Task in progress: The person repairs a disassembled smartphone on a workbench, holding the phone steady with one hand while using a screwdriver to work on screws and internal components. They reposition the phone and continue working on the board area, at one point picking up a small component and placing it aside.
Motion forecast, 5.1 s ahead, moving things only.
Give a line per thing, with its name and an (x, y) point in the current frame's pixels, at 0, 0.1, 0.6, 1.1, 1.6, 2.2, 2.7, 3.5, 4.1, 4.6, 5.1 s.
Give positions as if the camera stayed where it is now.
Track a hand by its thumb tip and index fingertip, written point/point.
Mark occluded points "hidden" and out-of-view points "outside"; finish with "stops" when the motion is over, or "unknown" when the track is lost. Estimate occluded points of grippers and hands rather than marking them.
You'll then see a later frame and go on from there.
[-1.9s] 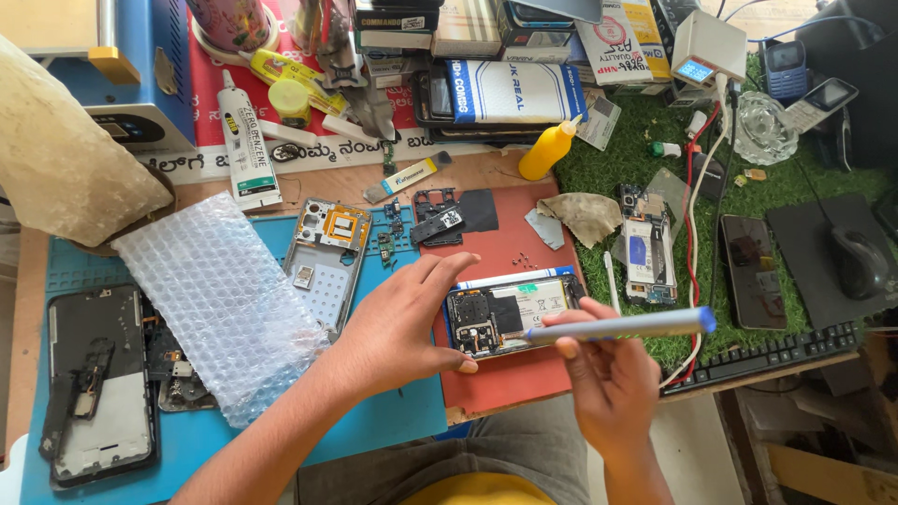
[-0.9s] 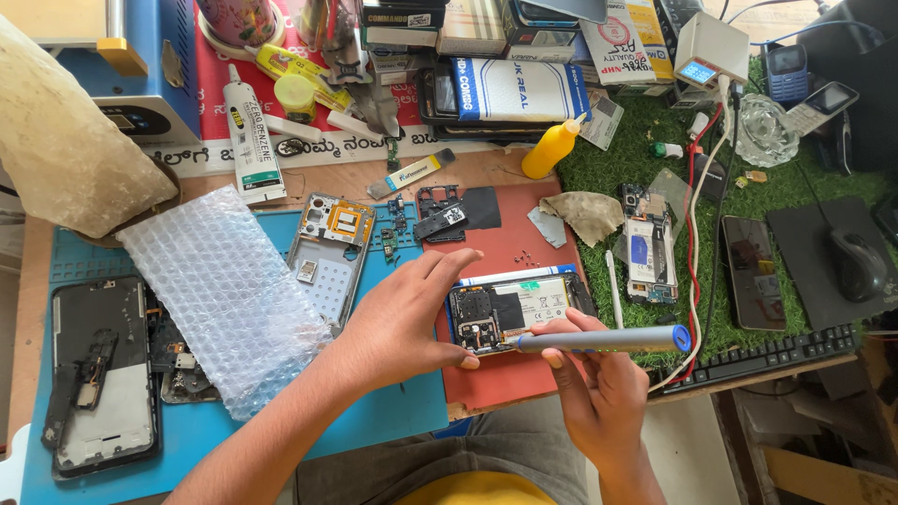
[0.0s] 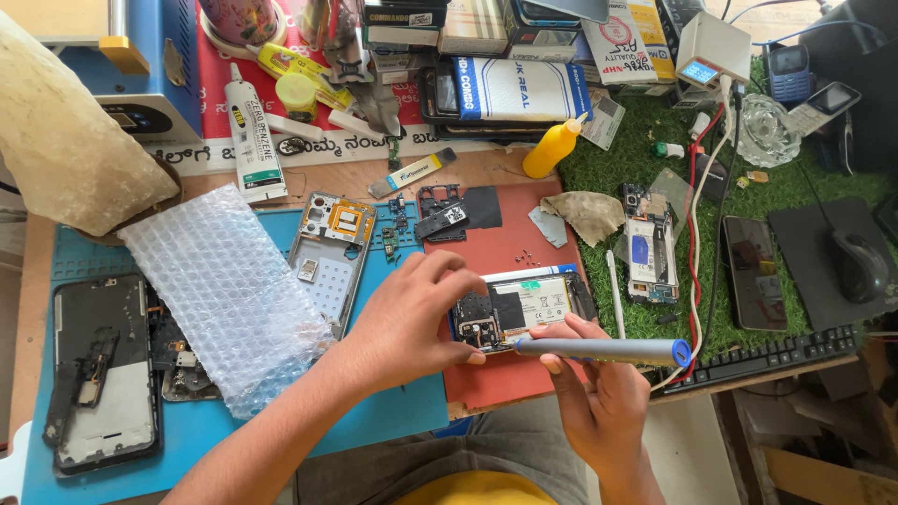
left hand: (475, 362)/(478, 289) (481, 367)/(478, 312) (481, 370)/(475, 312) (481, 371)/(485, 329) (482, 368)/(484, 336) (482, 363)/(491, 342) (481, 353)/(492, 342) (479, 351)/(492, 338) (485, 367)/(493, 327) (484, 371)/(507, 301) (484, 372)/(507, 279)

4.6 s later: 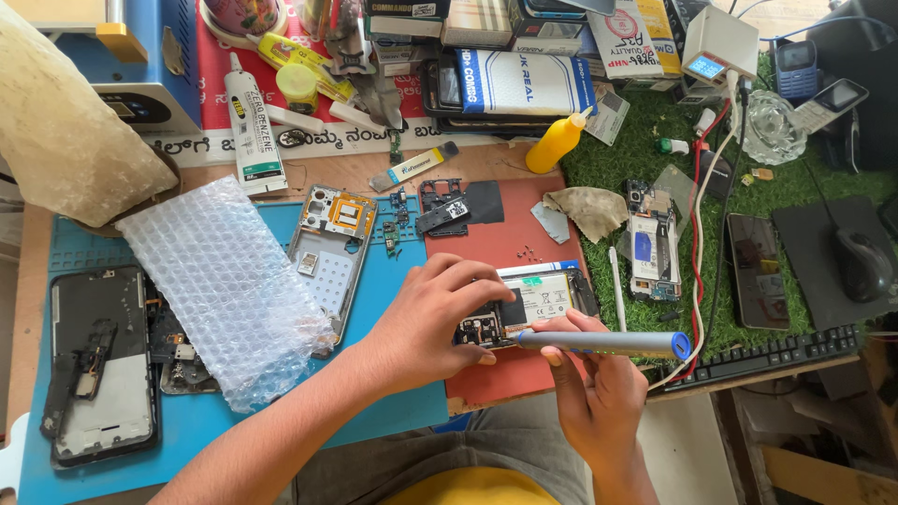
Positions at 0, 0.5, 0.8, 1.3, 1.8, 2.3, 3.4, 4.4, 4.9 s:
silver electric screwdriver with blue cap: (600, 342) (600, 342) (600, 340) (589, 340) (574, 335) (567, 333) (643, 254) (630, 258) (635, 259)
left hand: (485, 367)/(508, 297) (484, 367)/(509, 275) (484, 366)/(509, 274) (485, 369)/(509, 274) (486, 368)/(510, 271) (486, 366)/(511, 271) (480, 374)/(486, 336) (487, 380)/(485, 289) (490, 381)/(489, 284)
right hand: (550, 348)/(570, 314) (550, 349)/(572, 311) (549, 349)/(571, 311) (543, 345)/(559, 314) (532, 343)/(544, 317) (527, 343)/(536, 321) (601, 266)/(611, 250) (581, 263)/(593, 248) (584, 260)/(603, 247)

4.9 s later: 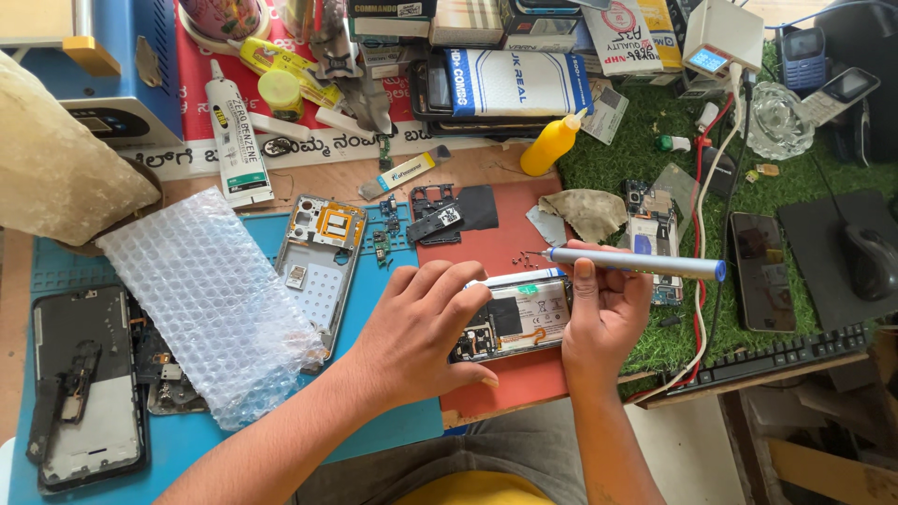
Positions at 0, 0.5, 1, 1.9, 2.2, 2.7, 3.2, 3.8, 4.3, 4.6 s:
silver electric screwdriver with blue cap: (634, 262) (635, 261) (621, 302) (581, 309) (546, 314) (545, 312) (540, 316) (637, 264) stops
left hand: (488, 388)/(484, 291) (484, 392)/(473, 276) (486, 392)/(474, 274) (485, 392)/(477, 273) stops
right hand: (582, 264)/(601, 250) (582, 262)/(602, 250) (561, 316)/(579, 286) (531, 321)/(543, 292) (513, 328)/(517, 306) (511, 326)/(517, 304) (519, 331)/(510, 314) (583, 265)/(594, 254) stops

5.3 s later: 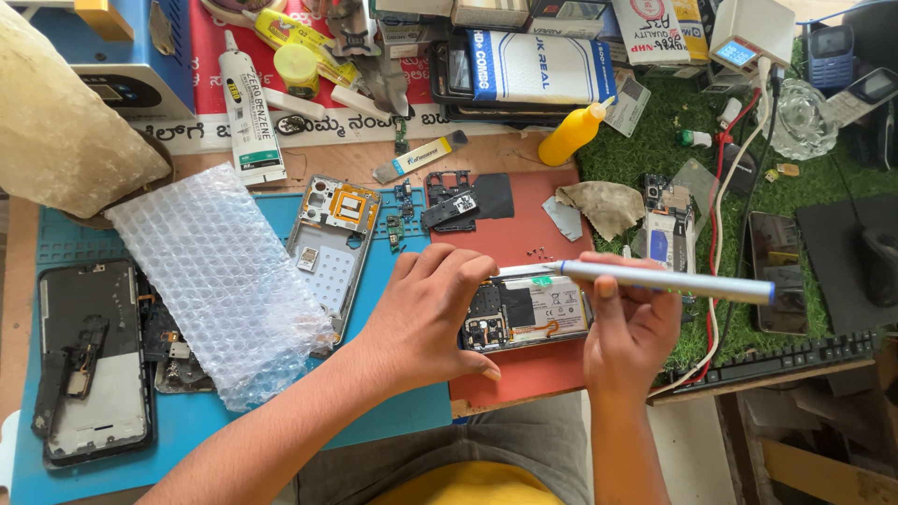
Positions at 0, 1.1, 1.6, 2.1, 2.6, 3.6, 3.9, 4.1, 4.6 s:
silver electric screwdriver with blue cap: (664, 281) (607, 334) (594, 344) (580, 343) (580, 343) (591, 336) (638, 318) (645, 312) (654, 310)
left hand: (491, 384)/(493, 264) (490, 386)/(492, 263) (487, 384)/(494, 265) (489, 381)/(495, 264) (490, 381)/(496, 262) (486, 373)/(491, 269) (473, 343)/(494, 326) (485, 344)/(501, 327) (486, 327)/(492, 319)
right hand: (606, 278)/(622, 265) (551, 341)/(571, 316) (538, 351)/(556, 320) (527, 352)/(545, 318) (527, 353)/(544, 320) (536, 347)/(552, 314) (574, 332)/(592, 306) (586, 327)/(602, 300) (592, 323)/(603, 297)

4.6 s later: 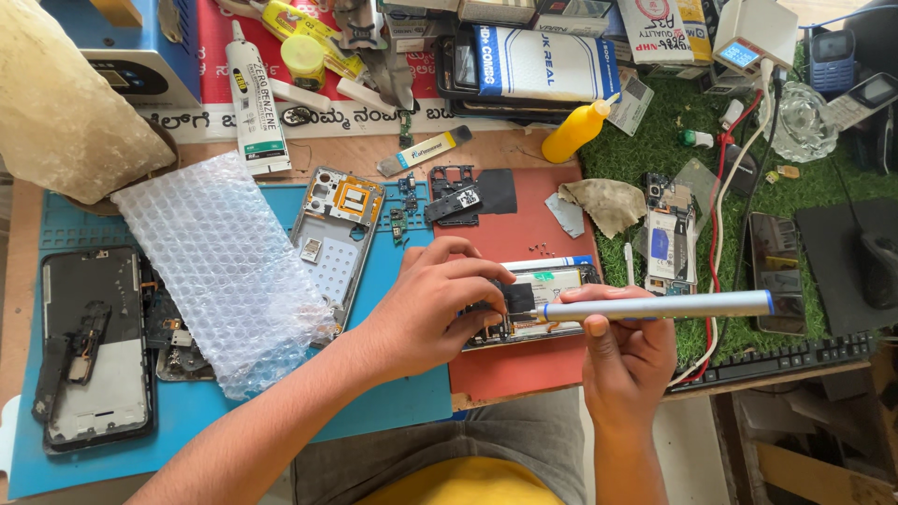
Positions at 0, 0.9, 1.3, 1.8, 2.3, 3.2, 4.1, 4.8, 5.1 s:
silver electric screwdriver with blue cap: (655, 307) (653, 312) (653, 313) (652, 313) (652, 311) (652, 313) (654, 313) (598, 319) (594, 318)
left hand: (487, 323)/(494, 314) (486, 318)/(495, 306) (489, 317)/(497, 305) (488, 318)/(497, 306) (493, 323)/(495, 309) (493, 324)/(495, 308) (499, 336)/(496, 307) (487, 380)/(510, 260) (488, 378)/(512, 259)
right hand: (593, 319)/(604, 294) (589, 320)/(608, 296) (589, 320)/(610, 296) (589, 320)/(609, 296) (589, 319)/(607, 295) (591, 321)/(610, 297) (590, 320)/(609, 296) (540, 334)/(554, 303) (537, 332)/(551, 304)

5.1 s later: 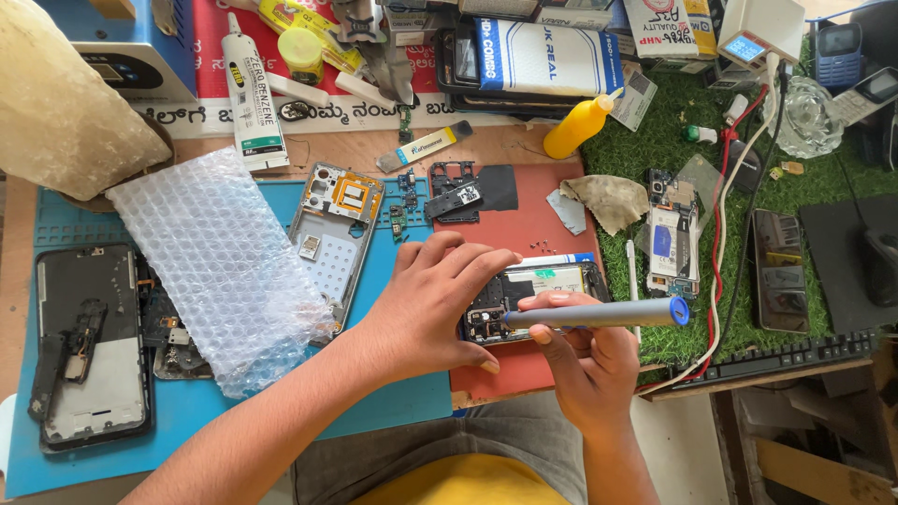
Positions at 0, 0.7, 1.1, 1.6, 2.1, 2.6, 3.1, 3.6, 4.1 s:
silver electric screwdriver with blue cap: (595, 316) (542, 320) (540, 319) (670, 267) (661, 254) (649, 251) (648, 253) (648, 254) (660, 260)
right hand: (538, 330)/(552, 301) (508, 332)/(509, 313) (505, 333)/(509, 313) (609, 276)/(622, 255) (606, 255)/(624, 243) (590, 253)/(607, 239) (591, 253)/(608, 239) (591, 251)/(607, 238) (603, 254)/(615, 239)

